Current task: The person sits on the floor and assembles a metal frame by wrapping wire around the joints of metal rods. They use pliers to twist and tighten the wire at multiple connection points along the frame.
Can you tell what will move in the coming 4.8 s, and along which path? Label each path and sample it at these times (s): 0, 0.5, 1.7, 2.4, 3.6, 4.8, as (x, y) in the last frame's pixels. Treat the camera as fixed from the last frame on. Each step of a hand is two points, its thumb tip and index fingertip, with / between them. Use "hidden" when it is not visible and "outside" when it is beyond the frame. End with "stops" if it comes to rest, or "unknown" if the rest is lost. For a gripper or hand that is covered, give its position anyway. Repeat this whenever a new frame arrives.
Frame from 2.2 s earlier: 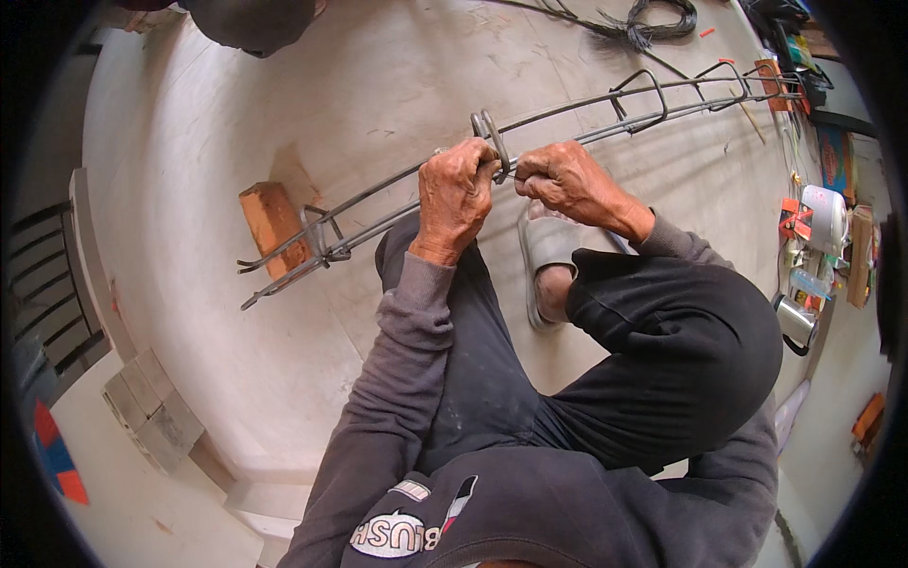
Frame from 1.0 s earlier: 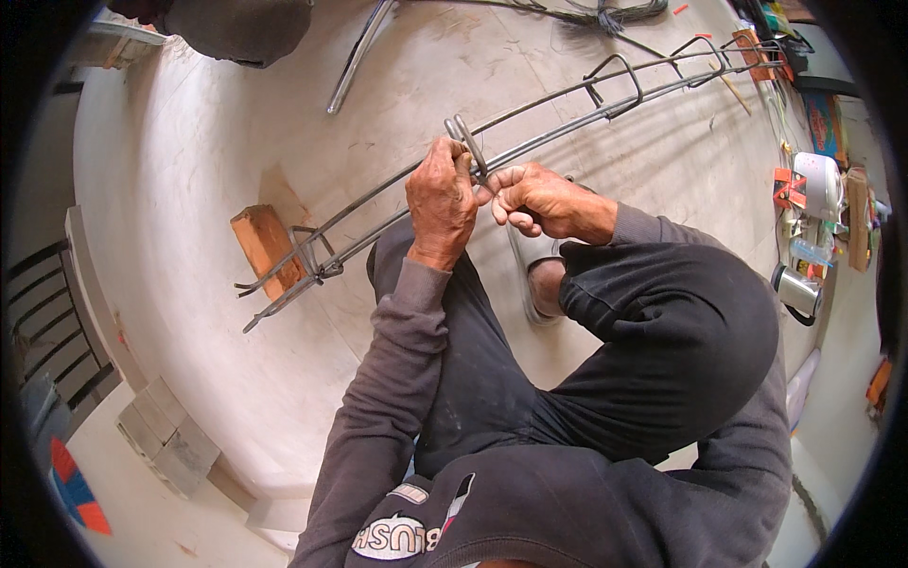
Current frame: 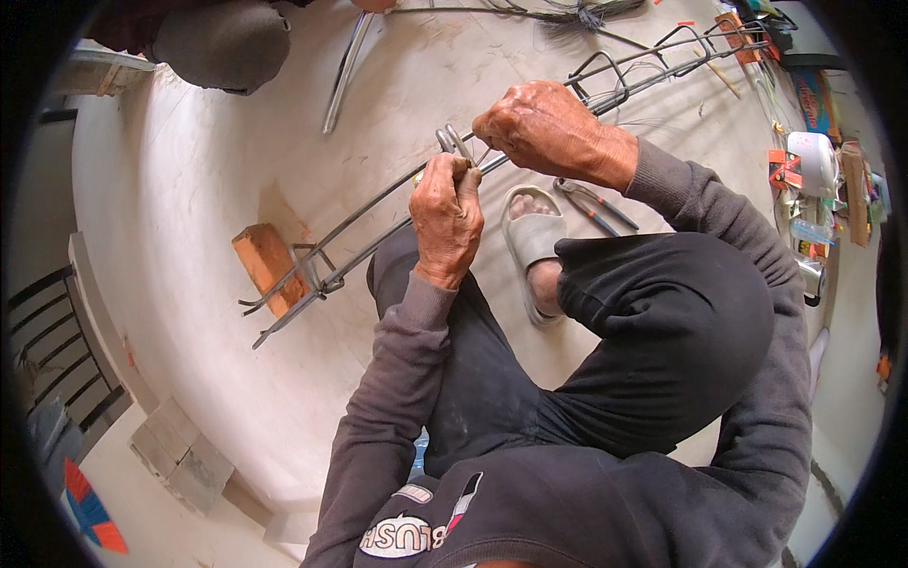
thin piece of tie wire: (484, 153) (488, 153) (483, 159) (488, 186) (526, 149) (519, 218)
left hand: (476, 174)/(466, 173) (484, 176)/(472, 165) (477, 177)/(484, 164) (477, 177)/(478, 169) stops
right hand: (489, 126)/(502, 130) (495, 128)/(506, 134) (485, 152)/(485, 147) (504, 199)/(501, 191) (564, 166)/(560, 142) (581, 190)/(562, 184)

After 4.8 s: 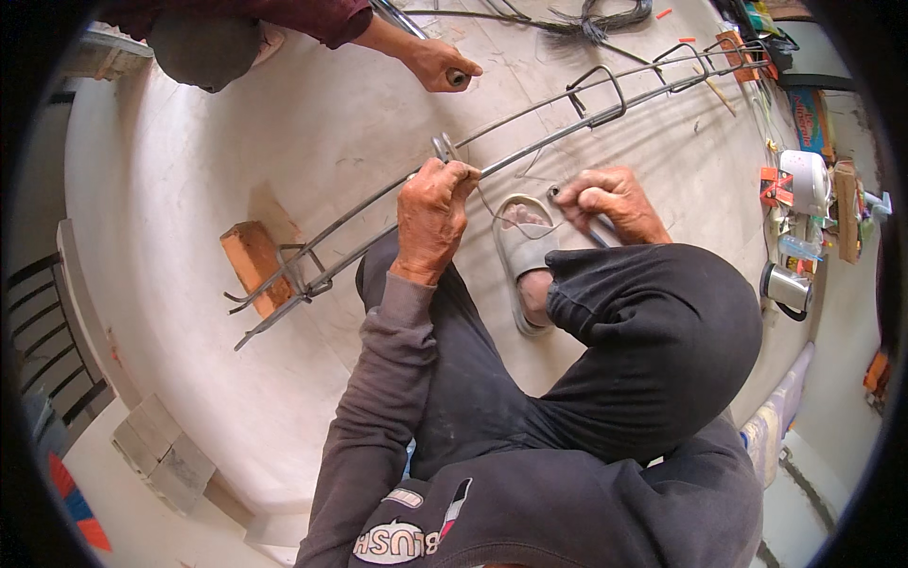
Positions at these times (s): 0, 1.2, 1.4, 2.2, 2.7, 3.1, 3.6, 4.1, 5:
long-handled pincer pliers: (585, 220) (585, 220) (585, 220) (585, 220) (585, 220) (585, 220) (585, 220) (584, 213) (651, 116)
thin piece of tie wire: (514, 227) (489, 188) (486, 183) (459, 177) (481, 172) (488, 187) (538, 179) (559, 179) (561, 177)
right hand: (577, 202)/(558, 195) (508, 211)/(509, 202) (514, 201)/(514, 199) (456, 167)/(451, 158) (500, 160)/(506, 157) (493, 194)/(500, 206) (573, 127)/(546, 149) (595, 233)/(595, 200) (660, 142)/(636, 145)

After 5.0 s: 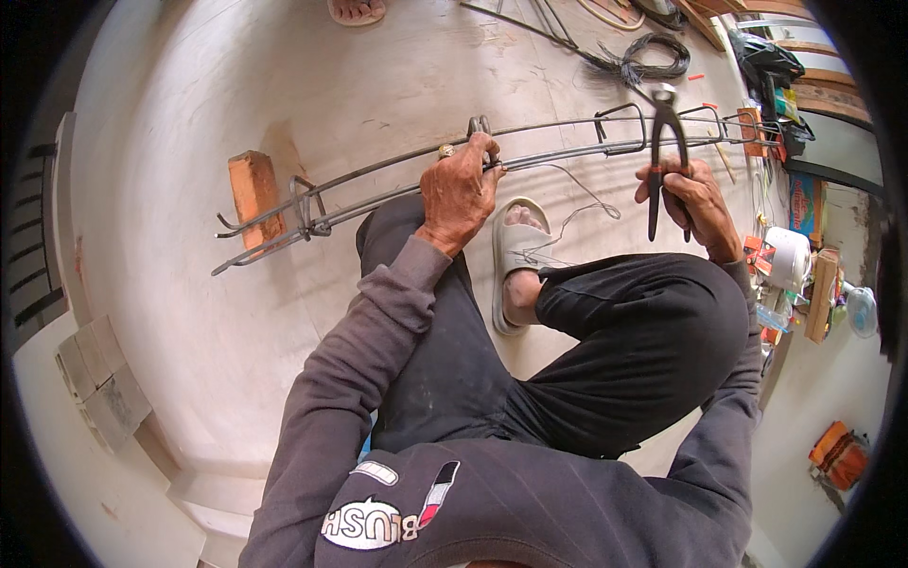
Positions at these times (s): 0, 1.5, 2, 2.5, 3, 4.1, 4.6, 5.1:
long-handled pincer pliers: (668, 153) (578, 130) (567, 127) (549, 128) (536, 149) (550, 180) (560, 177) (559, 212)
thin piece of tie wire: (579, 185) (581, 186) (581, 186) (581, 186) (578, 195) (580, 198) (586, 188) (555, 149)
right hand: (670, 177)/(647, 176) (590, 123)/(570, 82) (586, 102)/(550, 72) (567, 105)/(540, 79) (567, 108)/(563, 95) (602, 147)/(590, 129) (614, 162)/(609, 155) (607, 216)/(593, 212)

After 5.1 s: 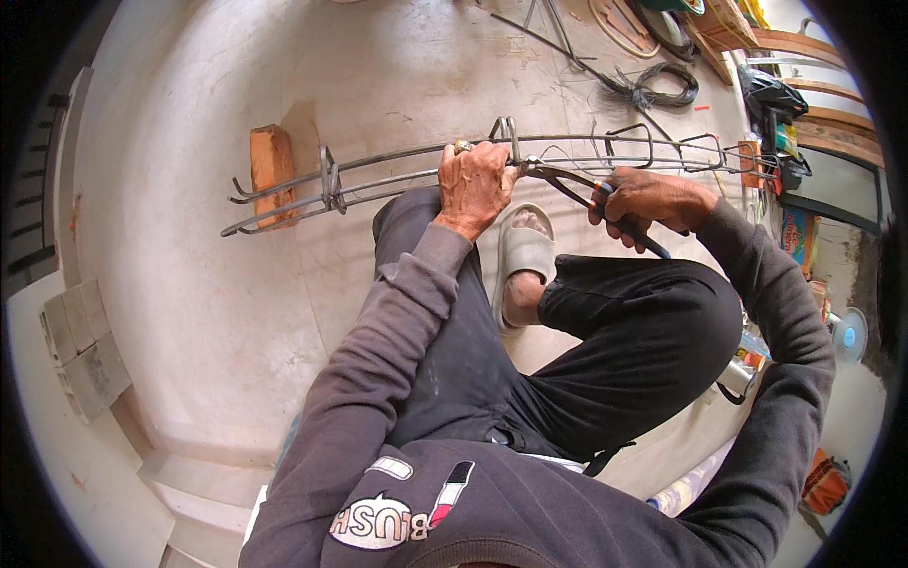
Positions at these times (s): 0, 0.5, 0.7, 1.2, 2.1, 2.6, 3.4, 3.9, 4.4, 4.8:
long-handled pincer pliers: (592, 193) (596, 195) (598, 195) (603, 177) (598, 172) (587, 196) (553, 214) (566, 212) (551, 217) (580, 212)
thin piece of tie wire: (570, 156) (585, 140) (586, 130) (585, 116) (569, 175) (561, 202) (542, 187) (570, 178) (565, 182) (566, 171)
left hand: (514, 173)/(504, 161) (576, 204)/(601, 163) (592, 195)/(606, 162) (593, 178)/(602, 152) (530, 147)/(501, 163) (523, 150)/(496, 167) stops
right hand: (616, 219)/(603, 216) (610, 209)/(606, 218) (613, 207)/(608, 217) (646, 189)/(647, 165) (652, 181)/(650, 174) (644, 239)/(642, 225) (568, 256)/(568, 230) (600, 256)/(590, 228) (564, 259)/(564, 232) (617, 255)/(607, 236)

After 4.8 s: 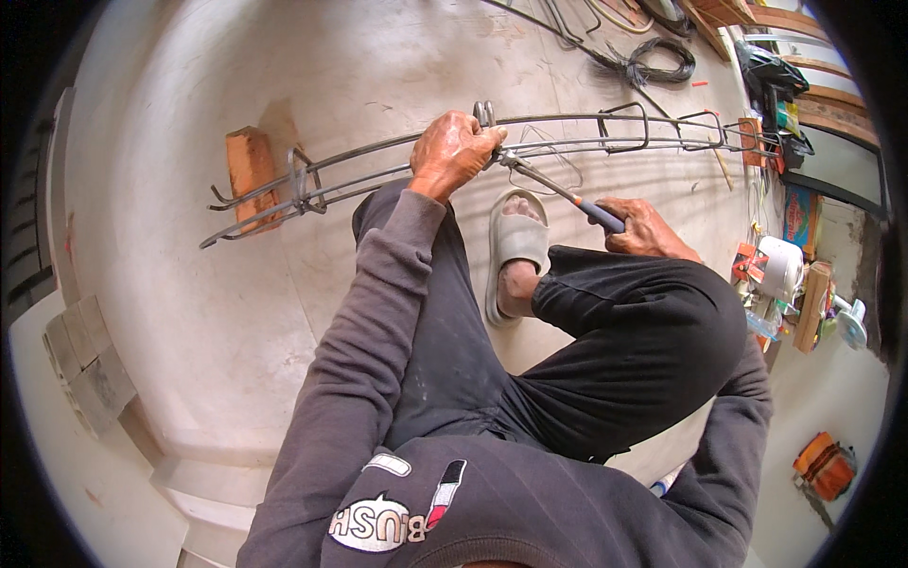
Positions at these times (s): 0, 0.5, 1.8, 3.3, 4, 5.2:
long-handled pincer pliers: (572, 197) (580, 188) (597, 148) (581, 146) (582, 148) (582, 132)
thin piece of tie wire: (556, 153) (517, 190) hidden (549, 175) (553, 178) (553, 186)
left hand: (505, 135)/(477, 156) (505, 136)/(479, 155) (586, 153)/(591, 122) (500, 154)/(494, 148) (490, 150)/(477, 148) (500, 158)/(492, 145)
right hand: (612, 242)/(602, 221) (642, 228)/(612, 238) (641, 142)/(628, 111) (646, 149)/(631, 127) (643, 150)/(631, 129) (648, 134)/(615, 79)

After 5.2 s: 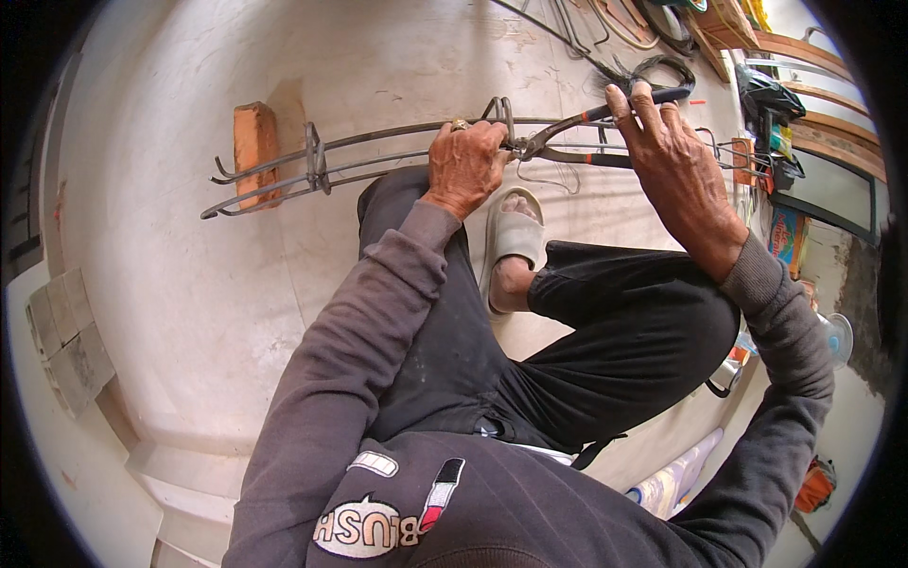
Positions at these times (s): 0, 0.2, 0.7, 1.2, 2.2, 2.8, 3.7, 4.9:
long-handled pincer pliers: (590, 136) (587, 132) (582, 143) (584, 148) (564, 95) (585, 127) (585, 189) (600, 173)
thin piece of tie wire: (559, 185) (559, 185) (556, 183) (558, 179) (568, 161) (564, 171) (538, 176) (514, 194)
left hand: (507, 156)/(500, 142) (506, 156)/(500, 142) (503, 155)/(498, 141) (503, 156)/(494, 141) (504, 155)/(493, 146) (503, 157)/(499, 143) (503, 159)/(498, 147) (593, 170)/(613, 149)
right hand: (651, 144)/(626, 91) (645, 134)/(616, 80) (642, 142)/(633, 109) (635, 149)/(632, 121) (587, 68)/(589, 60) (631, 113)/(624, 102) (637, 235)/(610, 229) (646, 205)/(634, 154)

